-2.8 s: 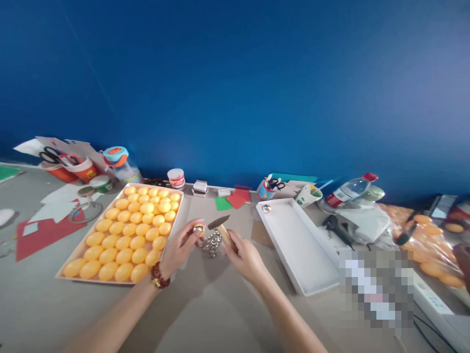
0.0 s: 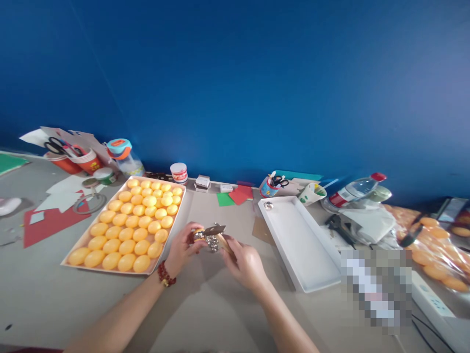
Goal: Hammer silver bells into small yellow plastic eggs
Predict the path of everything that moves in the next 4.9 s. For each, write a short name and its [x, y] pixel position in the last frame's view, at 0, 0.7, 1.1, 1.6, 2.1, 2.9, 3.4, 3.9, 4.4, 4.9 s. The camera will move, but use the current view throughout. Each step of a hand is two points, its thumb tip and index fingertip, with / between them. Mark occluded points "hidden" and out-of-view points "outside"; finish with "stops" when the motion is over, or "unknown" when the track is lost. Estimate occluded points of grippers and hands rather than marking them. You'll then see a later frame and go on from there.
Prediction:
wooden-handled hammer: [223, 242] [220, 247] [219, 248] [219, 248] [237, 273] stops
yellow plastic egg with silver bell: [198, 234] [196, 239] [196, 242] [196, 241] [210, 241] [214, 248] [213, 254] [211, 258] [213, 248] [214, 243]
left hand: [206, 240]/[201, 231] [208, 244]/[205, 235] [211, 248]/[205, 236] [210, 245]/[207, 234] [210, 247]/[213, 236] [209, 251]/[218, 243] [206, 252]/[215, 247] [205, 251]/[216, 249] [204, 246]/[216, 236] [209, 248]/[215, 236]
right hand: [225, 251]/[222, 238] [222, 254]/[218, 242] [222, 256]/[217, 244] [222, 257]/[216, 245] [216, 252]/[219, 240] [213, 256]/[217, 241] [212, 263]/[213, 241] [215, 264]/[208, 246] [216, 254]/[213, 240] [215, 253]/[215, 241]

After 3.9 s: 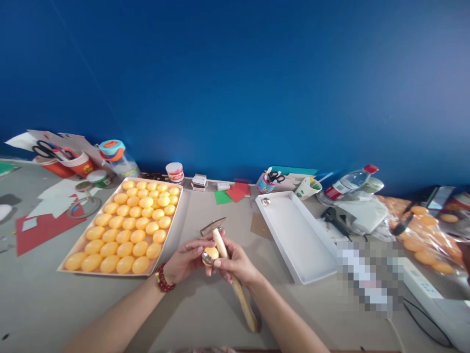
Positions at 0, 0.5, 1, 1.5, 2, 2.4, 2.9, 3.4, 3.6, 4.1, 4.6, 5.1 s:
yellow plastic egg with silver bell: [210, 256] [211, 245] stops
left hand: [204, 249]/[214, 246] [203, 245]/[215, 234] [208, 246]/[213, 233] [211, 251]/[213, 235] [211, 254]/[213, 238] [208, 252]/[214, 236] [211, 255]/[214, 233] [212, 255]/[209, 229] [211, 253]/[209, 228] [210, 254]/[210, 232] [210, 252]/[209, 229] [210, 253]/[207, 229]
right hand: [214, 261]/[207, 244] [215, 252]/[212, 238] [214, 250]/[214, 238] [214, 248]/[215, 238] [215, 246]/[214, 239] [215, 246]/[215, 237] [217, 247]/[215, 236] [218, 244]/[214, 237] [218, 244]/[216, 233] [216, 246]/[217, 233] [216, 245]/[215, 234] [217, 243]/[214, 236]

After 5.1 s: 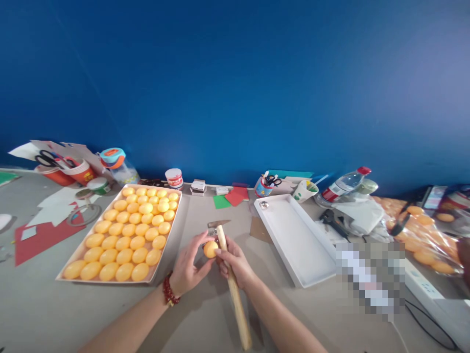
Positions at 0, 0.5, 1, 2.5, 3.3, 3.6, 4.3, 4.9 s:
left hand: [209, 258]/[206, 234] [210, 259]/[207, 233] [210, 257]/[210, 235] [215, 265]/[216, 246] [213, 265]/[211, 244] [211, 261]/[211, 244] [212, 260]/[215, 244] [211, 259]/[217, 244]

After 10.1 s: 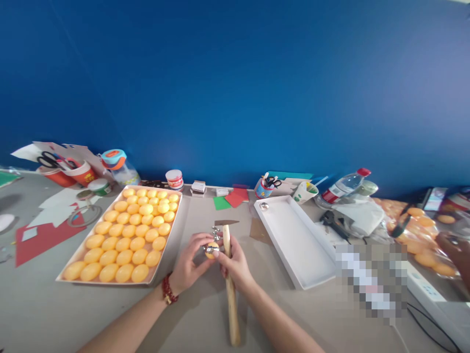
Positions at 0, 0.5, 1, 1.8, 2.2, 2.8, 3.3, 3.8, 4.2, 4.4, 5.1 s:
wooden-handled hammer: [230, 279] [230, 280] [231, 280] [231, 280] [230, 280] [233, 271] [219, 246] [222, 244] [221, 245] [219, 249] [222, 244]
yellow plastic egg with silver bell: [211, 250] [212, 249] [211, 248] [211, 245] [212, 247] [204, 241] [200, 238] stops
left hand: [212, 258]/[214, 243] [211, 257]/[214, 240] [210, 256]/[212, 241] [206, 251]/[211, 237] [212, 260]/[213, 239] [206, 246]/[208, 234] [202, 242]/[205, 230] [204, 243]/[205, 231] [204, 243]/[205, 230] [204, 242]/[205, 230] [201, 239]/[204, 229]
right hand: [215, 250]/[219, 236] [215, 250]/[216, 238] [217, 248]/[217, 237] [218, 247]/[220, 235] [211, 250]/[217, 238] [222, 242]/[220, 247] [222, 253]/[218, 244] stops

